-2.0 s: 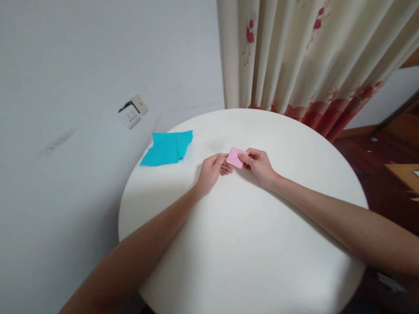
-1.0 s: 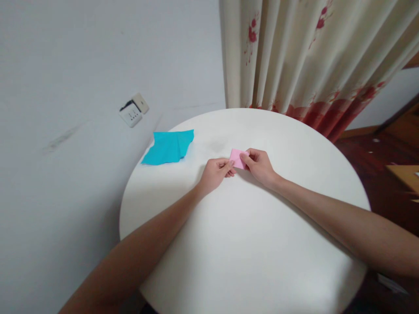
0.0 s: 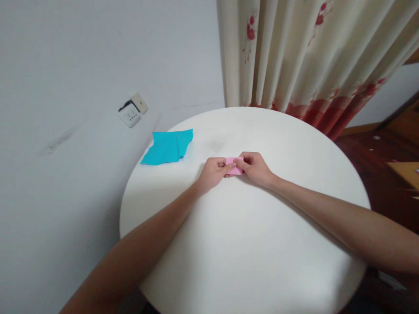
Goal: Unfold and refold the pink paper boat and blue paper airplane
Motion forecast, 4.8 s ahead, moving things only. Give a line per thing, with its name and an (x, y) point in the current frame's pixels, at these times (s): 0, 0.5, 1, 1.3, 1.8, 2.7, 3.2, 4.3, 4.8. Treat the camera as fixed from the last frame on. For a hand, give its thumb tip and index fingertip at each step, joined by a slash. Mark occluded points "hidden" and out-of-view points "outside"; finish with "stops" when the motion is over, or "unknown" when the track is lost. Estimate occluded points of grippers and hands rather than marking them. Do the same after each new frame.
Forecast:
right hand: (234, 160)/(240, 167) (234, 160)/(240, 168) (234, 160)/(239, 168) (235, 160)/(239, 168) (234, 159)/(241, 167) (234, 158)/(240, 168) (239, 151)/(244, 163) (235, 158)/(240, 166) (234, 160)/(237, 166)

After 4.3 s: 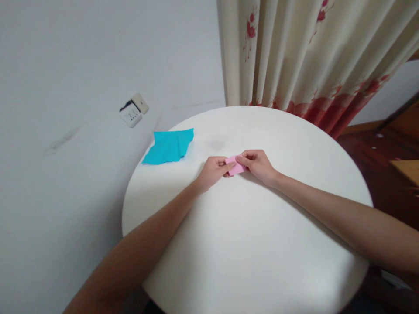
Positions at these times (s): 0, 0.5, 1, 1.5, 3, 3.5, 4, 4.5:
pink paper boat: (235, 166) (235, 168) (236, 169) (236, 169) (236, 164) (238, 160) (237, 161) (240, 156)
right hand: (235, 157)/(241, 165) (235, 158)/(238, 165) (234, 158)/(238, 165) (234, 158)/(238, 165) (239, 155)/(241, 160) (239, 151)/(242, 159) (238, 154)/(243, 162) (241, 149)/(246, 158)

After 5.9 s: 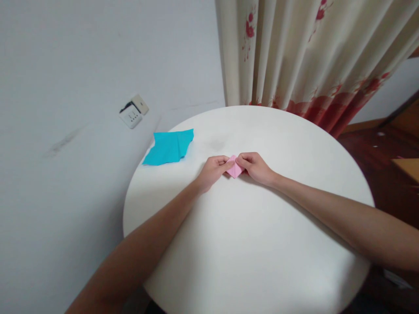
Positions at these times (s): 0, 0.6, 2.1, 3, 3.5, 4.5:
pink paper boat: (234, 167) (234, 172) (232, 168) (232, 150) (233, 146) (231, 159)
left hand: (237, 162)/(236, 166) (236, 159)/(232, 170) (230, 159)/(230, 163) (217, 148)/(215, 151) (216, 147)/(212, 149) (227, 158)/(222, 148)
right hand: (235, 158)/(243, 168) (235, 159)/(239, 165) (236, 157)/(240, 163) (251, 142)/(252, 147) (254, 139)/(253, 144) (244, 152)/(242, 153)

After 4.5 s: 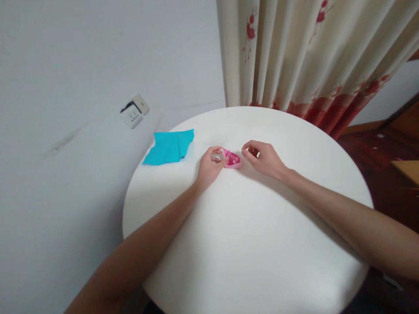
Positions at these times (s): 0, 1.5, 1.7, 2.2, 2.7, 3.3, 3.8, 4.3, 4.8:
left hand: (227, 158)/(222, 149) (222, 165)/(227, 152) (222, 166)/(228, 154) (222, 163)/(225, 151) (222, 161)/(227, 157) (223, 159)/(229, 156) (234, 161)/(234, 160) (236, 160)/(235, 166) (218, 145)/(222, 151)
right hand: (244, 152)/(243, 154) (239, 169)/(237, 168) (241, 169)/(238, 167) (242, 166)/(242, 170) (242, 163)/(245, 168) (242, 164)/(238, 169) (236, 165)/(239, 165) (231, 167)/(234, 175) (231, 171)/(236, 178)

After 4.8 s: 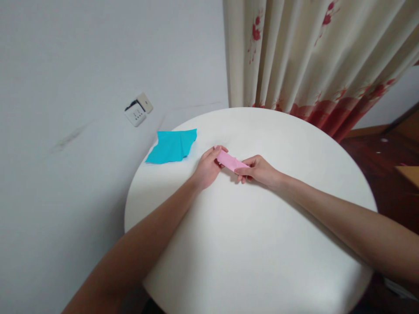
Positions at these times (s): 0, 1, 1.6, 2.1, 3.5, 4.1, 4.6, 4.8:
pink paper boat: (232, 162) (231, 157) (232, 157) (232, 162) (232, 157) (233, 153) (235, 158) (234, 158)
left hand: (221, 146)/(225, 151) (224, 156)/(226, 146) (235, 159)/(234, 154) (232, 154)/(225, 153) (236, 160)/(235, 163) (220, 147)/(219, 149) stops
right hand: (234, 172)/(238, 179) (235, 166)/(238, 174) (234, 164)/(235, 175) (234, 165)/(234, 176) (233, 162)/(235, 173) (241, 158)/(244, 164) (247, 161)/(245, 154) (250, 163)/(244, 155)

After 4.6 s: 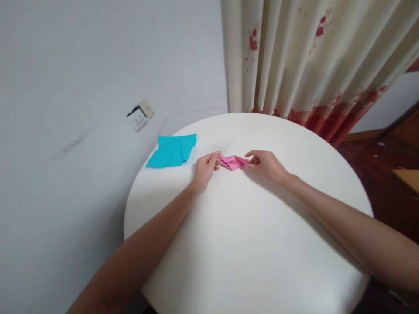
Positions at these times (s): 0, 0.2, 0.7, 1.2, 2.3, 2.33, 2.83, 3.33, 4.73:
pink paper boat: (234, 162) (233, 163) (235, 162) (261, 139) (279, 136) stops
left hand: (219, 152)/(222, 154) (218, 151)/(220, 153) (220, 152)/(222, 151) (215, 150)/(219, 151) (216, 151)/(220, 153) (216, 151)/(220, 153) (216, 151)/(220, 153) (217, 152)/(220, 153) (190, 156)/(185, 143)
right hand: (245, 166)/(244, 159) (248, 168)/(243, 160) (251, 164)/(246, 166) (276, 144)/(270, 146) (289, 145)/(285, 138) (289, 146)/(285, 138) (290, 147)/(287, 136) (292, 144)/(291, 131) (243, 167)/(239, 164)

